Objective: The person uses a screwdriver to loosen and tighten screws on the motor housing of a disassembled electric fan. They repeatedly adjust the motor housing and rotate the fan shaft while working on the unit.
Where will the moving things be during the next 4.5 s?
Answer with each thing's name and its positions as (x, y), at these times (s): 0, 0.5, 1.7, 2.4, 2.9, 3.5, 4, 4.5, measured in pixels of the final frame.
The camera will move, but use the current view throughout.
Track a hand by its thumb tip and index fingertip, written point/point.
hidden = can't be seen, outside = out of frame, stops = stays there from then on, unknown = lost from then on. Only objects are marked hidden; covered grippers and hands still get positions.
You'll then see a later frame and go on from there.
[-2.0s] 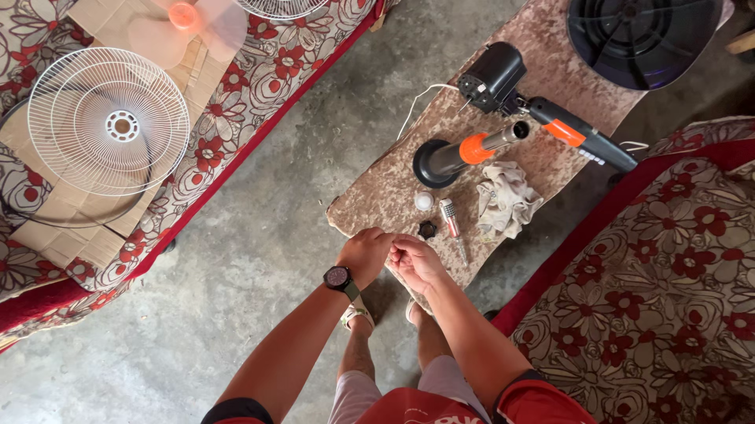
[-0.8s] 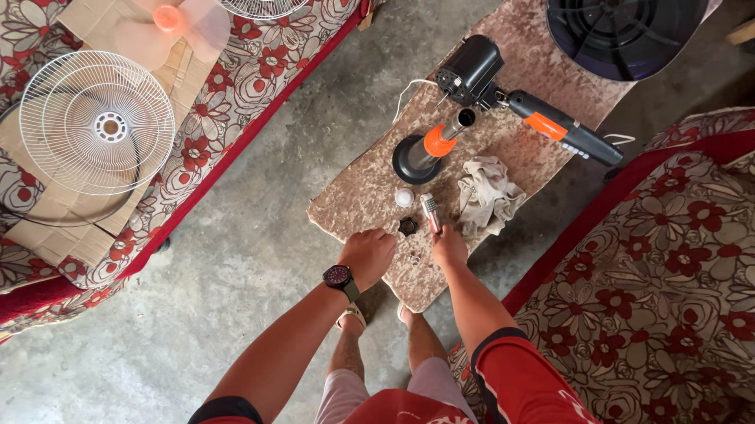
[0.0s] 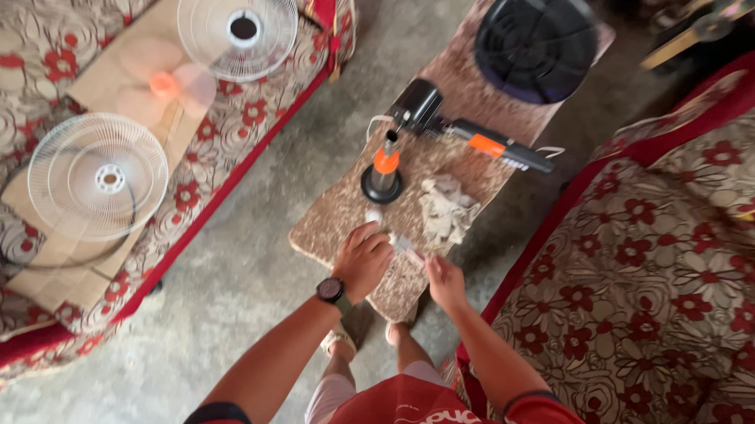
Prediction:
screwdriver with red and silver handle: (412, 253) (407, 277) (403, 342) (511, 230) (558, 204) (555, 195) (544, 159) (540, 130)
black fan motor housing with orange control column: (441, 125) (441, 125) (441, 125) (441, 125) (441, 125) (441, 125) (441, 125) (460, 110)
left hand: (390, 255)/(390, 248) (366, 233)/(372, 231) (352, 298)/(360, 296) (425, 231)/(427, 226) (464, 210)/(463, 224) (434, 203)/(436, 204) (421, 199)/(422, 200) (437, 166)/(441, 174)
right hand: (427, 260)/(428, 267) (419, 261)/(428, 264) (422, 285)/(403, 282) (496, 210)/(484, 200) (539, 183)/(527, 195) (525, 181)/(529, 180) (518, 167)/(537, 149) (518, 150)/(523, 127)

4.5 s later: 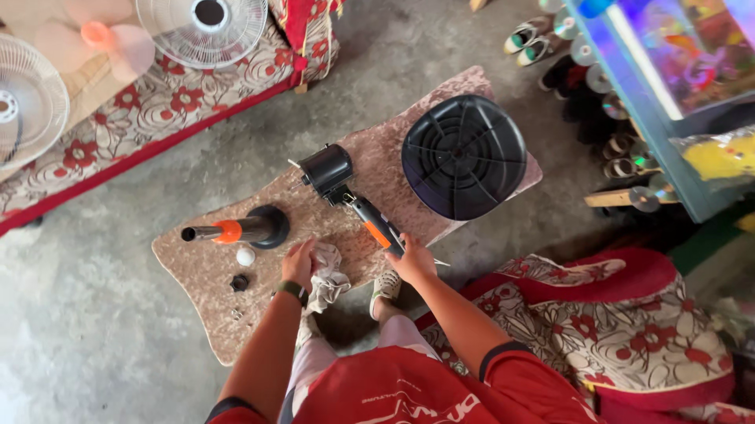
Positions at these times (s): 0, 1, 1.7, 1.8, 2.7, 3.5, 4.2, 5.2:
screwdriver with red and silver handle: (405, 250) (396, 252) (418, 261) (418, 260) (405, 247) (421, 258) (427, 248) (403, 223)
black fan motor housing with orange control column: (349, 199) (343, 205) (348, 198) (347, 196) (347, 199) (361, 194) (369, 194) (381, 194)
left hand: (311, 238)/(313, 247) (327, 205)/(324, 220) (331, 193)/(332, 209) (331, 194)/(331, 209) (341, 201)/(338, 206) (370, 195)/(349, 192) (379, 196)/(358, 189) (382, 209)/(376, 190)
right hand: (388, 255)/(404, 235) (386, 264)/(395, 238) (396, 257)/(392, 248) (395, 259)/(392, 248) (391, 264)/(394, 242) (401, 262)/(407, 243) (409, 251)/(419, 233) (388, 210)/(391, 209)

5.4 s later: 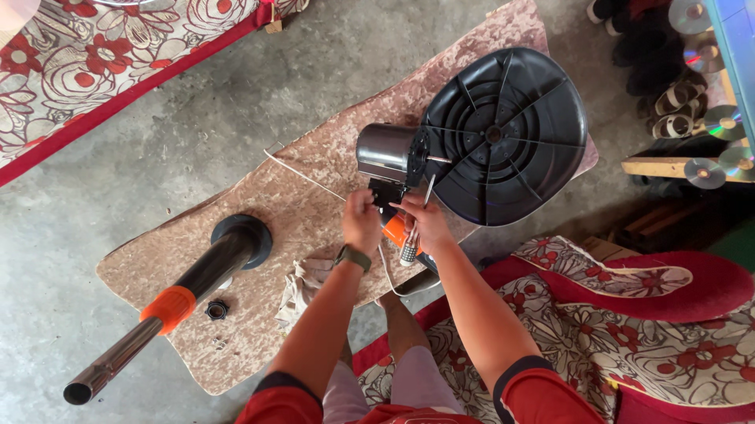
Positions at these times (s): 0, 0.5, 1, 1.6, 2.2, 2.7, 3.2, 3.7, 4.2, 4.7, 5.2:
screwdriver with red and silver handle: (416, 224) (420, 220) (420, 214) (401, 191) (374, 196) (418, 192) (425, 199) (436, 213) (429, 225) (423, 215) (428, 211)
black fan motor housing with orange control column: (386, 197) (381, 197) (387, 195) (367, 196) (347, 194) (383, 184) (392, 180) (390, 183) stops
left hand: (368, 204)/(370, 193) (355, 214)/(359, 210) (374, 189)/(377, 168) (349, 190)/(342, 171) (335, 197)/(332, 184) (375, 183)/(366, 166) (392, 181)/(381, 162) (388, 188)/(383, 180) (400, 207)/(400, 214) (397, 210)/(402, 199) (400, 210)/(404, 195)
right hand: (405, 203)/(401, 199) (416, 192)/(412, 190) (414, 177)/(416, 184) (375, 172)/(383, 173) (345, 181)/(357, 185) (406, 160)/(407, 167) (420, 170)/(414, 175) (427, 189)/(425, 191) (408, 218)/(407, 211) (406, 205)/(407, 199) (406, 202)/(407, 199)

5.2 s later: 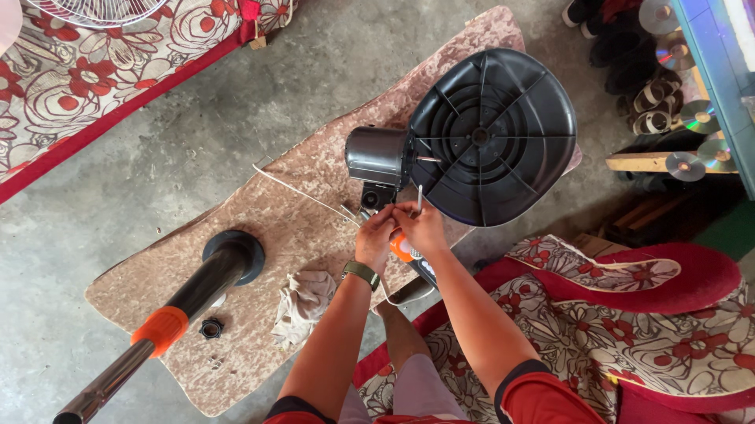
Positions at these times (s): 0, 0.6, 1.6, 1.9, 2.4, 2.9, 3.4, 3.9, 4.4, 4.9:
screwdriver with red and silver handle: (419, 220) (412, 214) (418, 216) (419, 217) (418, 214) (421, 215) (416, 272) (424, 285) (415, 264) (409, 238)
left hand: (391, 221)/(394, 206) (383, 222)/(387, 218) (384, 220)/(388, 217) (382, 220)/(386, 217) (382, 221)/(387, 218) (382, 222)/(386, 219) (394, 220)/(399, 218) (408, 227)/(409, 234) (393, 218)/(398, 222) (380, 210)/(387, 214)
right hand: (396, 212)/(397, 210) (396, 206)/(400, 201) (396, 202)/(399, 200) (396, 203)/(398, 199) (397, 204)/(400, 199) (397, 204)/(404, 201) (410, 222)/(397, 246) (401, 255)/(401, 253) (408, 274)/(404, 236) (408, 248)/(402, 222)

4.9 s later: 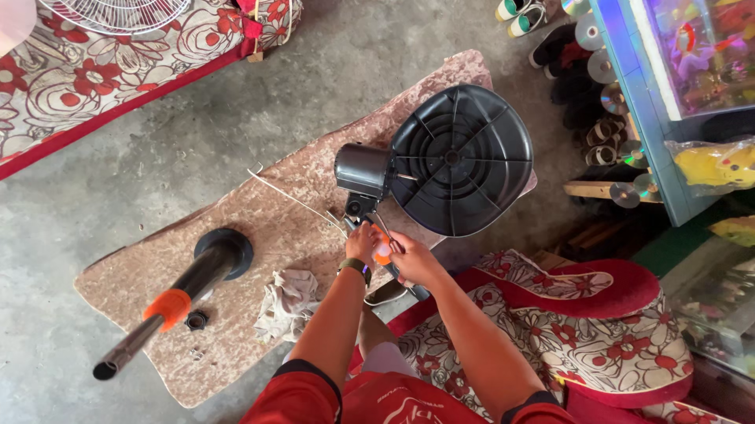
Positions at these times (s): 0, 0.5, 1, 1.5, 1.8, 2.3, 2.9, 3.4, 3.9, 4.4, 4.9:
screwdriver with red and silver handle: (395, 246) (394, 243) (391, 241) (392, 241) (393, 241) (393, 240) (392, 233) stops
right hand: (394, 255)/(389, 232) (392, 251)/(387, 230) (390, 250)/(386, 230) (389, 248)/(386, 225) (393, 252)/(391, 228) (389, 248)/(387, 225) (400, 246)/(399, 224) (389, 240)/(393, 223) (382, 236)/(392, 216) (383, 239)/(398, 218) (388, 240)/(396, 215)

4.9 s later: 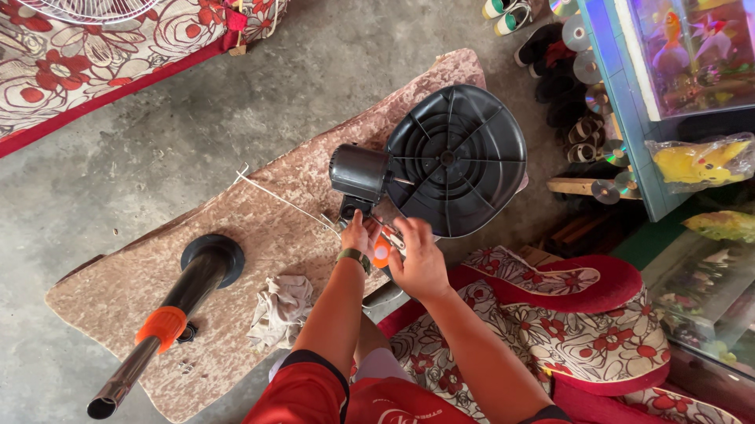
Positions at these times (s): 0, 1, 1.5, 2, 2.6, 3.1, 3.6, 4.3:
left hand: (357, 209)/(366, 213) (357, 202)/(347, 201) stops
right hand: (392, 246)/(402, 221) (388, 245)/(389, 229) (388, 245)/(395, 231) (399, 241)/(406, 231) (392, 252)/(410, 227) (403, 245)/(410, 237) (395, 233)/(406, 232) (398, 253)/(404, 234)

